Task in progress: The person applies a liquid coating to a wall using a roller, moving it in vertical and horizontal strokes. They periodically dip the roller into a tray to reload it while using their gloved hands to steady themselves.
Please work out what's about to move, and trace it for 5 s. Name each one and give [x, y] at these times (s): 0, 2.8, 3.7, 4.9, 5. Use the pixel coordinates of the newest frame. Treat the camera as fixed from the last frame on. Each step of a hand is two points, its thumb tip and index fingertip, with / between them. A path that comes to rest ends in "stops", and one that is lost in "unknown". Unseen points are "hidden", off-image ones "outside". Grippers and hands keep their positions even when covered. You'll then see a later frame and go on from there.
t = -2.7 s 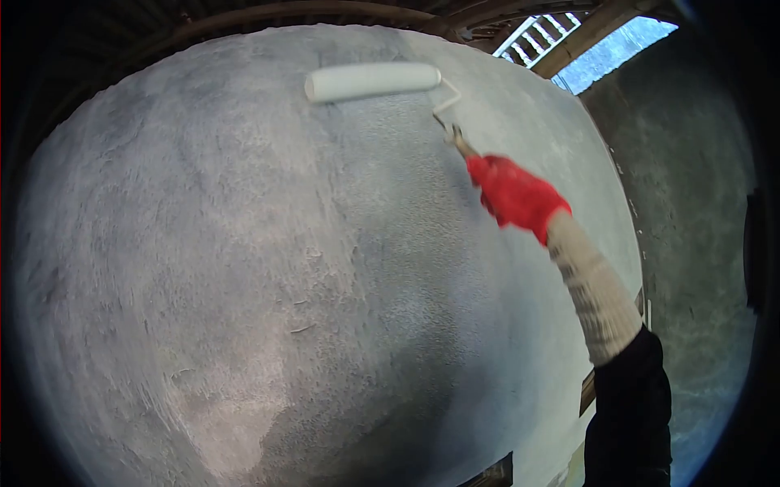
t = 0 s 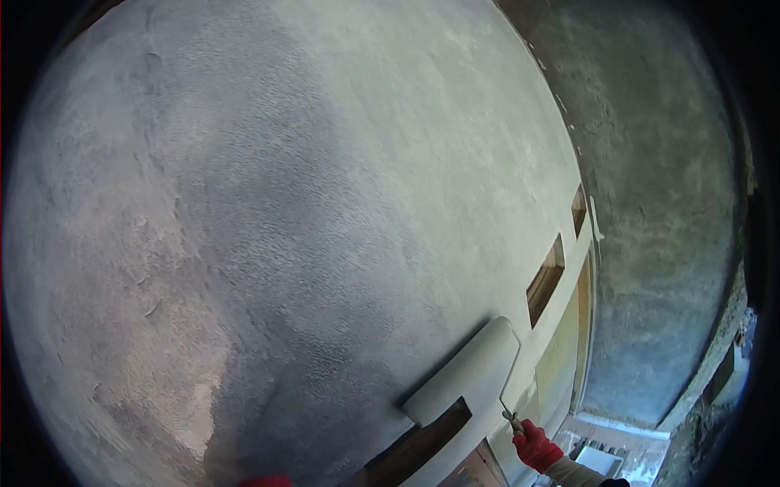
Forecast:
paint roller: hidden [376, 446] [248, 352] [230, 347] [228, 346]

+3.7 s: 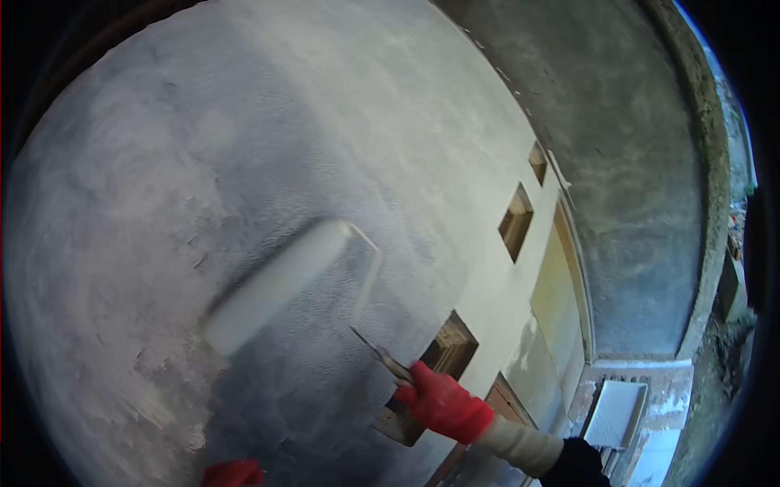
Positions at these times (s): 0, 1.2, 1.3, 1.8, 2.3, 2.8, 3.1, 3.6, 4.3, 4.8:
paint roller: [280, 284] [267, 274] [266, 273] [291, 295] [106, 116] [88, 68] [81, 89] [245, 331] [219, 316] [419, 477]

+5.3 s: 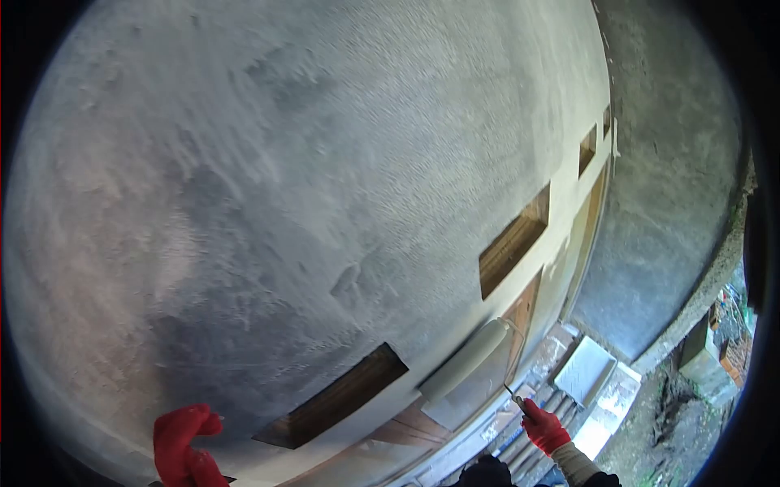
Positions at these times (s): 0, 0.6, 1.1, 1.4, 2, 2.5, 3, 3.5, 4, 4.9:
paint roller: [466, 362] [360, 157] [403, 260] outside hidden outside [359, 262] [344, 251] [359, 319] hidden
left hand: [196, 449]/[202, 412] [159, 479]/[158, 448] [102, 445]/[91, 423] unknown
right hand: [521, 420]/[527, 399] [482, 327]/[490, 282] [474, 390]/[483, 361] [434, 76]/[431, 14] unknown

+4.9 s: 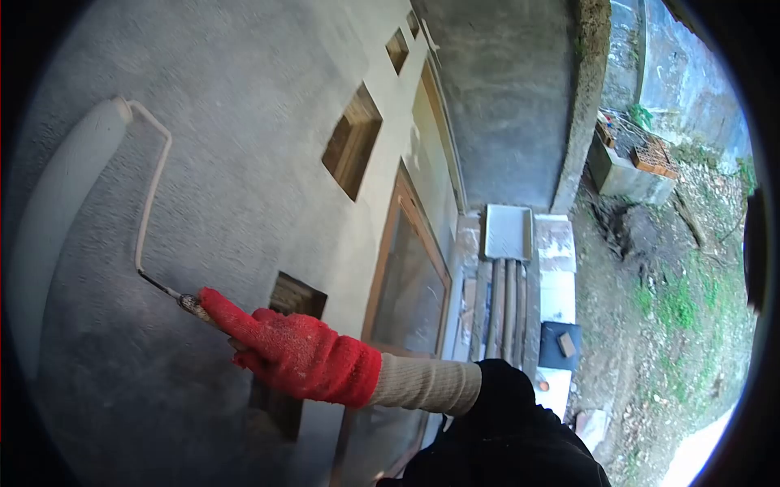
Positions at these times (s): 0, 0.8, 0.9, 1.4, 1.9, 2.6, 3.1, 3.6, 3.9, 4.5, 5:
paint roller: hidden hidden hidden hidden hidden [53, 276] [96, 313] [265, 405] [206, 402] [151, 370] [133, 368]

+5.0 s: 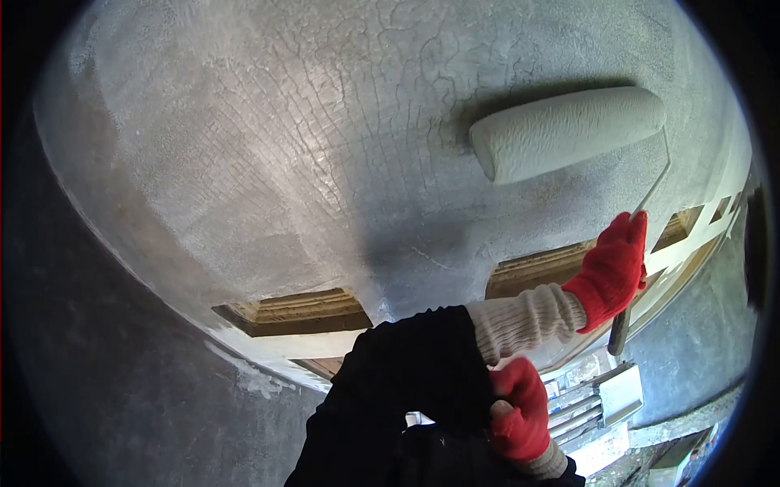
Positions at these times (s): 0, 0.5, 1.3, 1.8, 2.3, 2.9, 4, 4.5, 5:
paint roller: [569, 130] [588, 76] hidden hidden hidden [718, 330] [547, 259] [602, 56] hidden
left hand: [638, 210]/[636, 242] [659, 187]/[632, 179] [683, 209]/[670, 210] [681, 230]/[671, 235] [675, 213]/[670, 230] [672, 212]/[669, 242] [577, 320]/[578, 337] [555, 323]/[558, 302] [77, 215]/[92, 179]
right hand: [491, 405]/[498, 389] [515, 407]/[517, 373] [524, 388]/[519, 348] [529, 384]/[522, 339] [557, 370]/[543, 321] [579, 361]/[557, 312] [558, 386]/[573, 359] [636, 285]/[663, 242] unknown

